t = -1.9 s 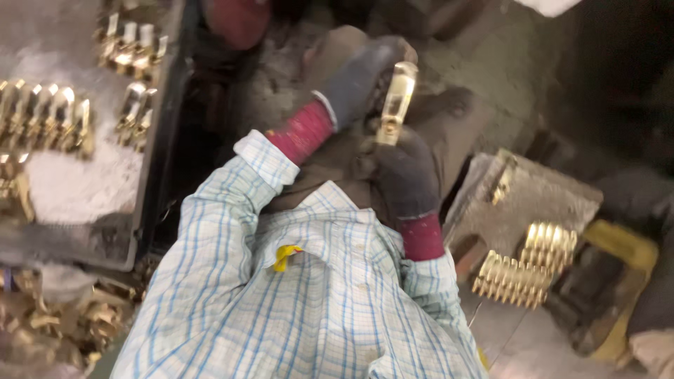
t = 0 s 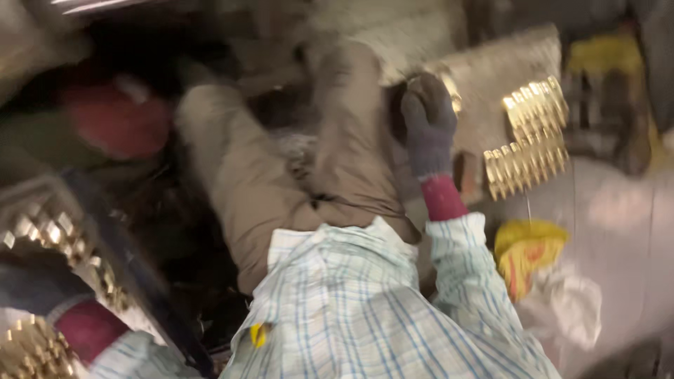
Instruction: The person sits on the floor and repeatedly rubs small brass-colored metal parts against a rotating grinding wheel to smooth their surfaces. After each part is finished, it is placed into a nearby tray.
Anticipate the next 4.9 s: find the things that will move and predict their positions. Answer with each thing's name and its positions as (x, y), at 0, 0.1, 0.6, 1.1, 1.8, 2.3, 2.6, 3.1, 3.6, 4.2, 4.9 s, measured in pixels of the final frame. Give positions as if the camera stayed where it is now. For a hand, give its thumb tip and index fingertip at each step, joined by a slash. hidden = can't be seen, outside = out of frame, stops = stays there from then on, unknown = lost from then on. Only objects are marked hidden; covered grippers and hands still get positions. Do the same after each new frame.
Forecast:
brass lever handle: (515, 118) (515, 118) hidden hidden hidden (303, 78) (294, 49) (300, 51) (287, 67) (333, 139) (313, 53)
right hand: (411, 106)/(422, 88) (437, 100)/(459, 82) (424, 106)/(442, 89) (314, 128)/(313, 104) (260, 121)/(254, 104) (317, 98)/(312, 88) (312, 79)/(308, 74) (318, 57)/(312, 54) (309, 64)/(302, 63) (315, 151)/(316, 124) (326, 20)/(319, 20)

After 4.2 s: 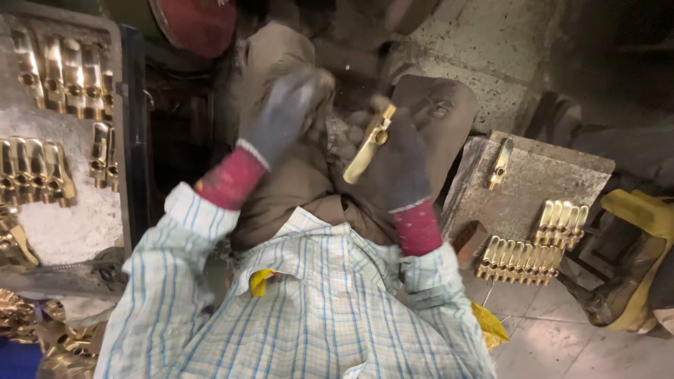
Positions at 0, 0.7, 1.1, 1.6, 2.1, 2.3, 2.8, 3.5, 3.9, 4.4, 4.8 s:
brass lever handle: (370, 144) (392, 52) (392, 46) (390, 62) (392, 67) (387, 73) (383, 73) (384, 56) stops
left hand: (315, 93)/(327, 87) (367, 48)/(372, 47) (357, 30)/(366, 41) (358, 44)/(365, 56) (369, 61)/(375, 53) (376, 73)/(371, 53) (369, 65)/(371, 53) (358, 36)/(376, 44) (369, 57)/(369, 38) (366, 44)/(377, 45) (371, 61)/(372, 45)
right hand: (357, 144)/(369, 120) (426, 29)/(418, 26) (432, 31)/(431, 25) (400, 66)/(408, 60) (381, 70)/(389, 69) (370, 56)/(378, 61) (365, 65)/(373, 58) (381, 78)/(394, 66) (377, 65)/(390, 54) (378, 66)/(379, 60) (389, 64)/(397, 57)

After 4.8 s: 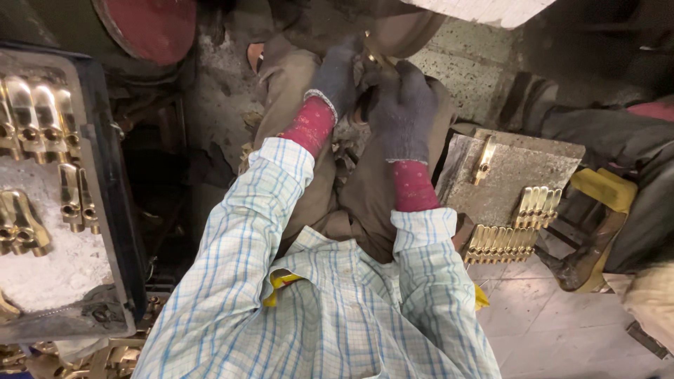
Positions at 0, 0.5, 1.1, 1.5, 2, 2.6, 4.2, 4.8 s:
brass lever handle: (377, 57) (384, 66) (361, 42) (381, 60) (369, 48) (371, 38) (355, 106) (364, 66)
left hand: (365, 63)/(366, 46) (361, 47)/(374, 52) (340, 29)/(345, 17) (337, 40)/(353, 41) (332, 34)/(343, 49) (341, 34)/(346, 26) (313, 73)/(320, 61) (362, 72)/(358, 58)
right hand: (389, 72)/(396, 63) (390, 82)/(385, 82) (377, 74)/(371, 70) (415, 66)/(418, 48) (411, 38)/(409, 25) (379, 56)/(390, 35) (339, 131)/(335, 113) (347, 107)/(349, 97)

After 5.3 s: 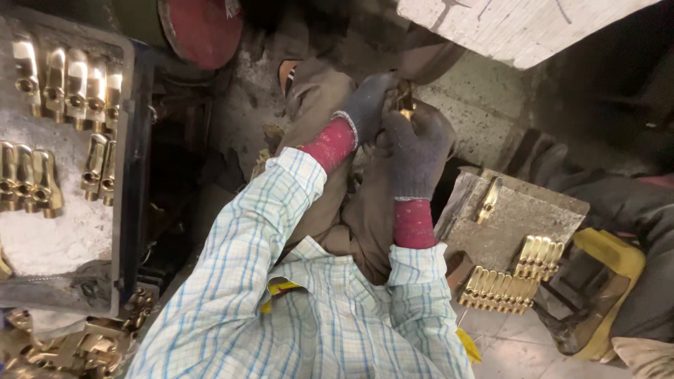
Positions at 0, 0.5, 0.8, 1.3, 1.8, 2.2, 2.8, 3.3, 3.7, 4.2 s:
brass lever handle: (405, 103) (393, 99) (397, 116) (407, 103) (396, 107) (399, 105) (398, 110) (394, 104) (400, 108) (388, 115)
left hand: (397, 79)/(406, 87) (379, 86)/(378, 87) (378, 77)/(392, 87) (395, 83)/(407, 92) (391, 91)/(395, 89) (389, 87)/(390, 103) (384, 90)/(388, 96) (381, 88)/(381, 84) (382, 107)/(381, 87) (355, 94)/(367, 101)
right hand: (393, 114)/(392, 123) (386, 104)/(385, 99) (388, 152)/(394, 118) (393, 137)/(408, 124) (392, 136)/(396, 144) (404, 122)/(400, 123) (377, 145)/(376, 144) (390, 121)/(384, 124) (391, 128)/(383, 131) (401, 142)/(396, 141)

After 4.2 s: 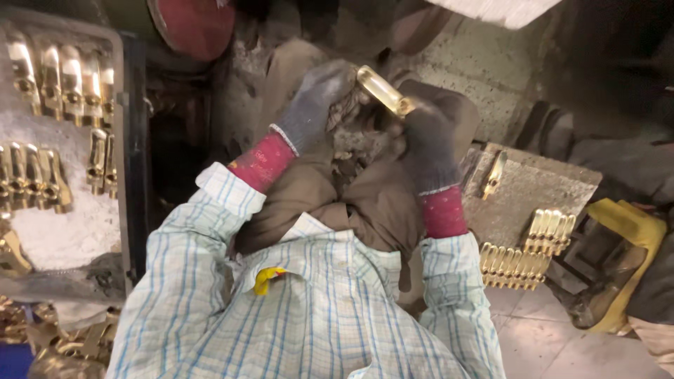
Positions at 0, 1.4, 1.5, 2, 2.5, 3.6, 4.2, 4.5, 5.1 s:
brass lever handle: (383, 92) (377, 133) (379, 138) (375, 140) (187, 96) hidden hidden hidden (46, 75)
reddish-brown polishing compound bar: (467, 249) (467, 249) (467, 249) (467, 249) (467, 249) (467, 249) (467, 249) (454, 225) (422, 170)
left hand: (347, 72)/(361, 79) (383, 86)/(394, 87) (386, 98)/(396, 91) (371, 95)/(385, 93) (199, 122)/(187, 106) (10, 67)/(34, 64) (98, 185)/(54, 166) (131, 159)/(94, 138) (307, 131)/(311, 110)
right hand: (397, 120)/(392, 119) (363, 172)/(349, 163) (355, 191)/(348, 183) (346, 194)/(341, 189) (282, 181)/(278, 163) (298, 179)/(294, 164) (361, 46)/(377, 32) (394, 139)/(397, 137) (392, 144)/(391, 147)

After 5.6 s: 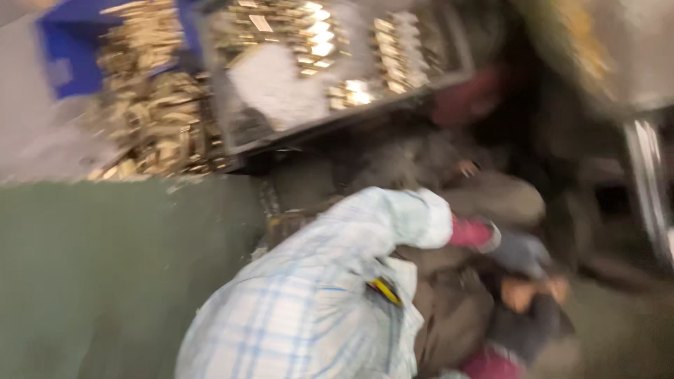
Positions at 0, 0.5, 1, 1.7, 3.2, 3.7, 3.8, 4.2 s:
brass lever handle: outside outside outside outside (592, 366) (602, 273) (597, 263) (595, 261)
reddish-brown polishing compound bar: (532, 291) (623, 295) (628, 297) outside hidden outside stops
left hand: (547, 278)/(553, 266) (561, 264)/(567, 265) (571, 254)/(573, 252) (521, 204)/(535, 198) (576, 264)/(586, 275) (615, 236)/(611, 245) (614, 226)/(608, 235) (611, 225)/(603, 236)
right hand: (518, 261)/(514, 259) (565, 282)/(565, 285) (564, 271)/(580, 268) outside outside (609, 311)/(611, 306) (604, 297)/(605, 296) (563, 287)/(595, 282)

